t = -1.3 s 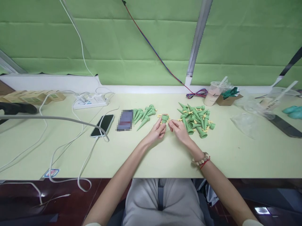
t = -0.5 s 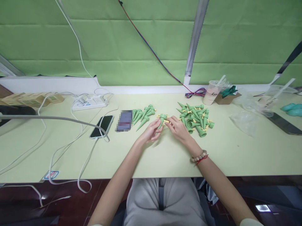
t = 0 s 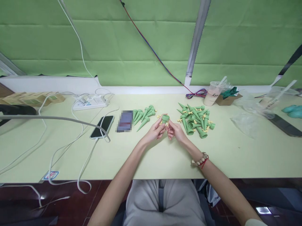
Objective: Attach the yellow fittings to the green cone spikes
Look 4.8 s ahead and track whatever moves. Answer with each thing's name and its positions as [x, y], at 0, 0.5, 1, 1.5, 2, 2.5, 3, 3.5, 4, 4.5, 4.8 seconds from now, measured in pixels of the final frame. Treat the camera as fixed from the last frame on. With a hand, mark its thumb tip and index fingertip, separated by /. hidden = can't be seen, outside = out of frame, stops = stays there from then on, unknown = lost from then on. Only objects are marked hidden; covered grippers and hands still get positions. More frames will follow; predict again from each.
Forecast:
green cone spike: [165, 120] [161, 124] [164, 121] [161, 123] [161, 123] [160, 120] [157, 121] [158, 123] [159, 125] [160, 125] [157, 127]
left hand: [167, 123]/[167, 115] [164, 120]/[165, 122] [168, 123]/[166, 115] [164, 120]/[166, 120] [163, 119]/[163, 126] [164, 122]/[161, 116] [161, 119]/[159, 116] unknown
right hand: [168, 119]/[167, 131] [164, 125]/[166, 122] [169, 120]/[168, 125] [168, 119]/[166, 123] [165, 124]/[165, 124] [165, 121]/[166, 121] [164, 122]/[165, 119] [163, 127]/[161, 122] [161, 127]/[160, 128] [163, 121]/[166, 133] [163, 125]/[161, 125]

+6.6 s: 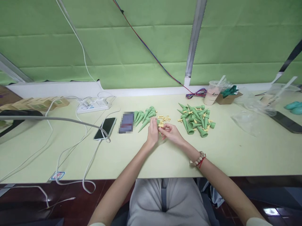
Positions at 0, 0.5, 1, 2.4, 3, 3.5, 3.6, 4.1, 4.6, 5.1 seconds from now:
green cone spike: [157, 126] [150, 126] [154, 124] stops
small yellow fitting: [161, 126] [168, 122] [167, 122] [162, 126] stops
left hand: [155, 119]/[158, 122] [143, 116]/[151, 124] [151, 116]/[157, 123] [157, 120]/[159, 122] [158, 121]/[160, 122] [158, 118]/[160, 121] [160, 119]/[161, 122] [157, 116]/[160, 120] stops
right hand: [157, 129]/[162, 132] [170, 125]/[166, 121] [166, 123]/[163, 121] [162, 125]/[163, 129] [162, 127]/[163, 127] [162, 126]/[162, 128] [162, 128]/[163, 130] [160, 127]/[162, 124] stops

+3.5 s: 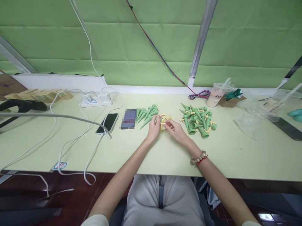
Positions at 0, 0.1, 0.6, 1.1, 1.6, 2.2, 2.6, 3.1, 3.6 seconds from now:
right hand: [164, 124]/[164, 126] [164, 126]/[165, 128] [162, 125]/[164, 122] [163, 125]/[163, 123] [163, 125]/[164, 124] [164, 125]/[163, 125] [165, 120]/[168, 131] stops

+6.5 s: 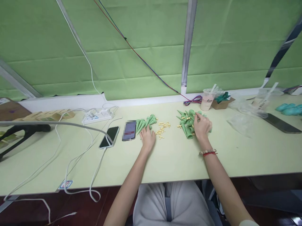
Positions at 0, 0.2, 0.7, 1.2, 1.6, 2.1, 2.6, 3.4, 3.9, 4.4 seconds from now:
green cone spike: hidden hidden [148, 126] [147, 127] [148, 126] [152, 124] [153, 126] [161, 130] [164, 134] [162, 129]
small yellow fitting: hidden hidden hidden hidden hidden [163, 135] [167, 128] [170, 125] stops
left hand: [152, 131]/[149, 125] [149, 131]/[148, 125] [151, 126]/[150, 123] [154, 124]/[146, 120] [156, 125]/[146, 119] [159, 126]/[147, 117] [160, 125]/[150, 117] [157, 122]/[161, 121] [163, 126]/[165, 125] [167, 130]/[164, 124]
right hand: [197, 116]/[196, 114] [196, 118]/[195, 115] [182, 122]/[177, 119] [165, 137]/[161, 132] [165, 137]/[161, 136] [164, 138]/[163, 139] [167, 129]/[168, 128] [169, 126]/[169, 124] [173, 121]/[173, 126] [171, 123]/[171, 123]

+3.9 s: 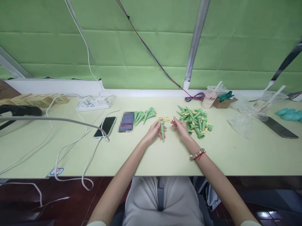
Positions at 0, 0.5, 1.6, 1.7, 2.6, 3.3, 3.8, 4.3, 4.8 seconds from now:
green cone spike: [162, 129] [161, 123] [164, 121] stops
left hand: [162, 120]/[164, 119] [166, 125]/[163, 118] [169, 126]/[168, 124] [168, 126]/[168, 126] [168, 125]/[168, 127] [166, 123]/[166, 125] [169, 126]/[166, 130] [169, 126]/[164, 128] [168, 125]/[167, 126]
right hand: [173, 116]/[173, 121] [171, 118]/[170, 117] [169, 120]/[168, 121] [168, 121]/[168, 121] [169, 122]/[167, 125] [168, 121]/[168, 125] [170, 123]/[168, 128] [172, 115]/[171, 128] [168, 123]/[168, 128]

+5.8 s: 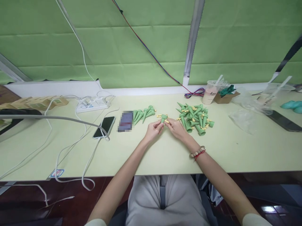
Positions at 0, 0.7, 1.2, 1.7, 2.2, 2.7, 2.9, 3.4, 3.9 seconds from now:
left hand: [165, 123]/[164, 127] [165, 122]/[165, 123] [164, 122]/[163, 128] [164, 122]/[165, 123] [164, 122]/[165, 120] [165, 122]/[166, 118] [165, 122]/[166, 118] [164, 120]/[166, 121] [164, 122]/[164, 117]
right hand: [165, 122]/[166, 127] [166, 114]/[169, 127] [166, 121]/[166, 125] [167, 117]/[169, 126] [166, 120]/[168, 125] [168, 114]/[172, 125] [168, 115]/[174, 125] [167, 120]/[165, 123] [167, 118]/[166, 126]

